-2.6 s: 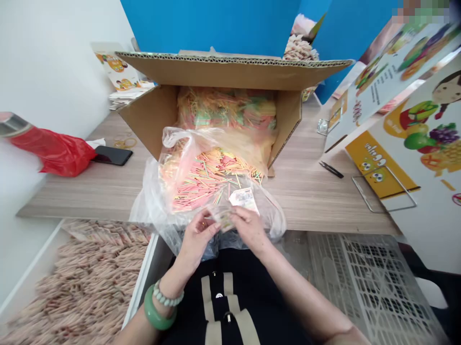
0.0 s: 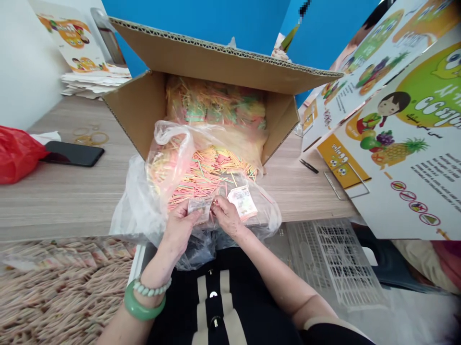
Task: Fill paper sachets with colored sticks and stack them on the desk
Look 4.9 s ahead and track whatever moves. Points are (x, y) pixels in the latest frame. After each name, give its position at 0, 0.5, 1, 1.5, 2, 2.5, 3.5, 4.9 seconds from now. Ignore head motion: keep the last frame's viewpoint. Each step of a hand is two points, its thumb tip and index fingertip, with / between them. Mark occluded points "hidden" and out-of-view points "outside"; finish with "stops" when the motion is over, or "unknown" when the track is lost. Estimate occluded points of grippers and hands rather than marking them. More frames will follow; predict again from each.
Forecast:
printed paper sachet: (200, 209) (175, 220) (197, 235) (191, 232) (200, 224) (198, 225) (191, 230) (104, 214)
small bunch of colored sticks: hidden hidden hidden (218, 200) (217, 206) (212, 205) (183, 219) hidden
left hand: (207, 209)/(204, 202) (182, 218)/(179, 211) (195, 241)/(202, 240) (199, 230)/(202, 222) (205, 218)/(204, 211) unknown
right hand: (213, 206)/(208, 207) (216, 212)/(211, 213) (214, 219)/(213, 220) (212, 199)/(213, 204) (215, 206)/(212, 207) (213, 194)/(215, 193) (183, 212)/(188, 217) (246, 203)/(251, 197)

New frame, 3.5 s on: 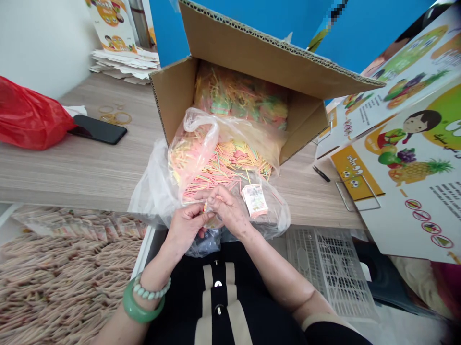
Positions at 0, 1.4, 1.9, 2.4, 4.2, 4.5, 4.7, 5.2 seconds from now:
printed paper sachet: (212, 217) (129, 189) (124, 185) stops
printed paper sachet: hidden (251, 196) (256, 198) (211, 206) (237, 218) (210, 211) (210, 203) (210, 208)
small bunch of colored sticks: hidden hidden hidden hidden (236, 209) (228, 195) (227, 197) (236, 189)
left hand: (216, 212)/(209, 220) (133, 179)/(132, 177) (206, 208)/(205, 196) (215, 204)/(212, 199) (230, 211)/(234, 213) (214, 204)/(209, 193) (216, 200)/(214, 193) (213, 204)/(210, 205)
right hand: (209, 197)/(211, 204) (258, 201)/(263, 195) (266, 197)/(262, 197) (224, 175)/(221, 173) (220, 198)/(220, 202) (223, 197)/(218, 196) (223, 199)/(217, 199) (234, 183)/(236, 187)

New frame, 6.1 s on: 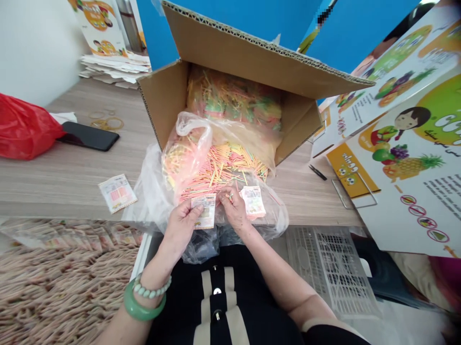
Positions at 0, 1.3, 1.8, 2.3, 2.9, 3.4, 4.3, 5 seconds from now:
printed paper sachet: (204, 211) (205, 221) (195, 218) (193, 221) (183, 213) (166, 212) (119, 193) (119, 193)
printed paper sachet: hidden hidden hidden hidden hidden hidden (250, 197) (209, 208)
small bunch of colored sticks: (228, 197) (206, 192) (203, 192) (200, 201) hidden hidden hidden hidden
left hand: (208, 206)/(207, 204) (208, 210)/(206, 214) (200, 204)/(199, 211) (198, 207)/(198, 213) (186, 211)/(189, 205) (157, 199)/(157, 198) (202, 219)/(207, 215) (207, 212)/(206, 220)
right hand: (221, 196)/(219, 195) (194, 196)/(198, 202) (201, 195)/(193, 194) (199, 201)/(190, 193) (188, 215)/(187, 218) (194, 214)/(189, 216) (254, 198)/(259, 191) (212, 201)/(208, 199)

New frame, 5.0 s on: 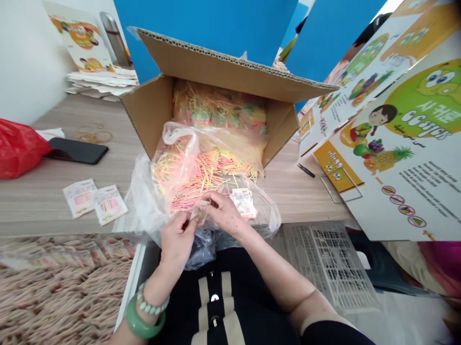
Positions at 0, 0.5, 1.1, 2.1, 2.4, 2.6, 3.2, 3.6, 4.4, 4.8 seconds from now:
printed paper sachet: (200, 213) (195, 224) (183, 220) (191, 204) (201, 208) (200, 209) (197, 216) (198, 218) (198, 223) (195, 226)
small bunch of colored sticks: hidden hidden (216, 172) (210, 190) (218, 190) (216, 192) (213, 193) (213, 196) (208, 180) (203, 185)
left hand: (198, 217)/(198, 224) (186, 224)/(194, 208) (186, 221)/(186, 215) (198, 202)/(193, 196) (205, 201)/(207, 197) (204, 203)/(202, 203) (200, 208)/(190, 208) (202, 209)/(202, 207) (202, 213)/(195, 219) (201, 216)/(191, 223)
right hand: (203, 205)/(199, 203) (192, 195)/(190, 192) (217, 175)/(217, 176) (208, 192)/(206, 196) (213, 189)/(214, 195) (208, 194)/(207, 191) (208, 193)/(206, 195) (207, 199)/(203, 201) (201, 182)/(203, 184) (196, 189)/(198, 192)

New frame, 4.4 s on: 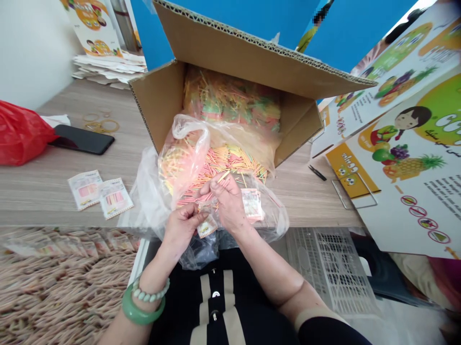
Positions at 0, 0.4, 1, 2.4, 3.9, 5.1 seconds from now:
printed paper sachet: (206, 224) (203, 227) (196, 221) (203, 229) (201, 202) (112, 191)
small bunch of colored sticks: (220, 180) (214, 185) (220, 196) (210, 196) hidden hidden
left hand: (211, 214)/(203, 219) (210, 217)/(199, 224) (201, 215)/(197, 217) (209, 219)/(204, 222) (196, 195)/(200, 196) (115, 189)/(106, 174)
right hand: (213, 182)/(214, 184) (207, 189)/(209, 192) (215, 195)/(217, 197) (209, 189)/(209, 193) (221, 182)/(216, 187) (257, 205)/(258, 208)

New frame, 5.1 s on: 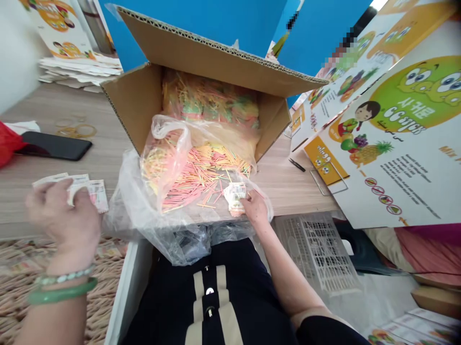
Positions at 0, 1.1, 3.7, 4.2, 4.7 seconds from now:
printed paper sachet: (236, 195) hidden hidden (201, 213) (190, 219)
left hand: (92, 193)/(82, 178) (173, 225)/(178, 227) unknown
right hand: (242, 199)/(243, 201) (169, 202)/(172, 198) unknown

